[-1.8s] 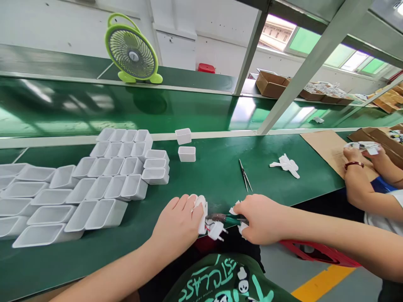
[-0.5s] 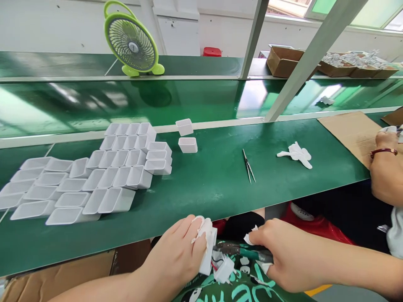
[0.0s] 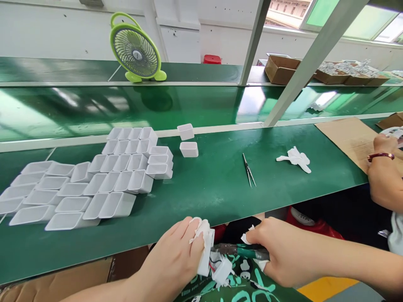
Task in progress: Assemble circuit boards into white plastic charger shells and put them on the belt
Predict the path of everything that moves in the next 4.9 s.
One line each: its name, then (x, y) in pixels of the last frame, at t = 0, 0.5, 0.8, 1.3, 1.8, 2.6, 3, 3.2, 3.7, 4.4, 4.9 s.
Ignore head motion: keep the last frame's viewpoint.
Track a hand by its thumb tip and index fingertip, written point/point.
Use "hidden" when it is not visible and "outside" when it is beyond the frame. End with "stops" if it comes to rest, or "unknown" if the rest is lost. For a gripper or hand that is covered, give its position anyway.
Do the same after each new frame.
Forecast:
green-handled pliers: (236, 250) (239, 248) (240, 249) (235, 246) (226, 226) (222, 233) (220, 231) (222, 227) (223, 230) (222, 237) (221, 241)
white charger with wired plug cap: (206, 253) (208, 251) (207, 254) (203, 249) (200, 226) (201, 234) (197, 232) (194, 232) (194, 235) (191, 243) (193, 245)
left hand: (193, 237)/(205, 231) (193, 234)/(206, 229) (192, 235)/(204, 231) (189, 232)/(198, 229) (188, 218)/(200, 214) (199, 224)/(201, 218) (195, 222)/(196, 219) (194, 222)/(195, 218) (195, 224)/(196, 212) (192, 228)/(193, 217) (194, 232)/(195, 223)
right hand: (270, 263)/(268, 259) (274, 264)/(272, 257) (275, 264)/(273, 257) (272, 262)/(266, 257) (249, 236)/(247, 237) (264, 259)/(246, 248) (266, 258)/(243, 247) (254, 249)/(249, 246) (254, 257)/(253, 251) (247, 261)/(248, 247) (246, 259)/(247, 243)

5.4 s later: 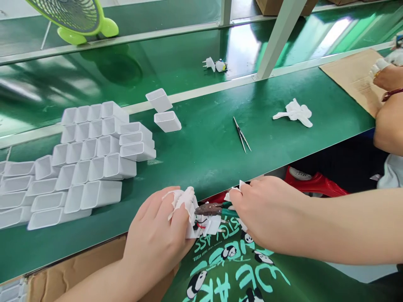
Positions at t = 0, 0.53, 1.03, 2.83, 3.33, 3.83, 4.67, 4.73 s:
green-handled pliers: (219, 211) (227, 224) (236, 226) (261, 163) (259, 167) (263, 164) (226, 191) (225, 191)
white charger with wired plug cap: (191, 220) (199, 239) (203, 247) hidden (151, 249) (158, 243) (194, 202) (194, 201)
left hand: (183, 209)/(189, 207) (182, 224)/(193, 225) (180, 227)/(195, 226) unknown
right hand: (245, 217)/(248, 213) (264, 220)/(259, 222) (272, 229)/(265, 224) (263, 180)/(249, 173) (265, 183)/(252, 181) (264, 181)/(253, 177) (260, 201)/(253, 194) (259, 201)/(253, 195)

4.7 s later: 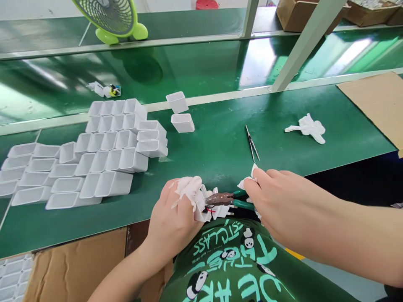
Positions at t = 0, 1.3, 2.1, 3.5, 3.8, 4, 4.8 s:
green-handled pliers: (232, 199) (233, 227) (231, 200) (218, 217) (220, 197) (222, 179) (245, 140)
white charger with wired plug cap: (202, 205) (200, 237) (210, 209) hidden hidden (198, 187) (171, 180)
left hand: (191, 195)/(203, 181) (179, 222)/(193, 214) (199, 203)/(209, 189) unknown
right hand: (266, 213)/(260, 207) (277, 235)/(269, 236) (259, 203)/(249, 203) (239, 203)/(246, 213) unknown

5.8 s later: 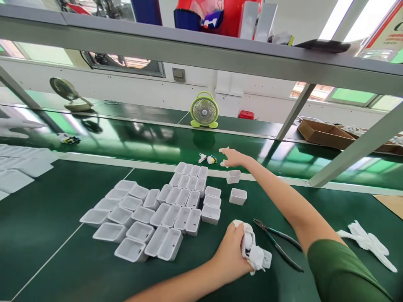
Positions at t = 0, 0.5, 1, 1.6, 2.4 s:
white plastic charger shell: (211, 215) (211, 215) (208, 217) (206, 246) outside
circuit board with white plug cap: (208, 159) (203, 156) (265, 176) (259, 188) outside
left hand: (255, 265)/(249, 242) (244, 265)/(243, 223) (211, 228)/(215, 225) (216, 252)/(198, 235) outside/(272, 292)
right hand: (221, 162)/(219, 153) (204, 162)/(206, 158) (273, 186)/(271, 181) (264, 193)/(267, 189) outside

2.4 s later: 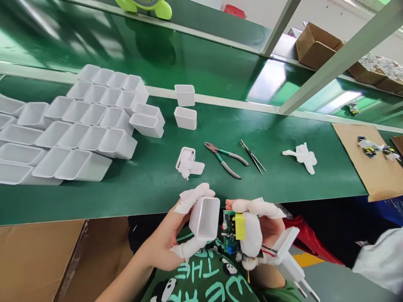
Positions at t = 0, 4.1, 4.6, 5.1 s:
white plastic charger shell: (205, 218) (201, 238) (203, 238) (211, 251)
circuit board with white plug cap: (244, 235) hidden (222, 242) (225, 267)
left hand: (200, 235)/(204, 193) (191, 208)/(207, 222) (200, 209)/(209, 221) (210, 215)/(219, 217)

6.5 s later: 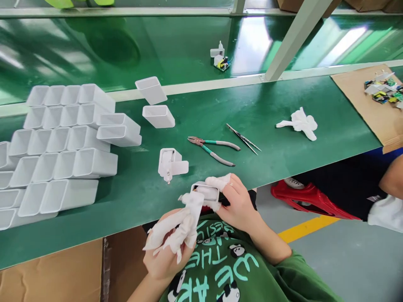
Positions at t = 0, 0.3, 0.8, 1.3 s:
left hand: (189, 217)/(195, 218) (193, 207)/(196, 213) (191, 212)/(193, 223) (188, 214)/(188, 229)

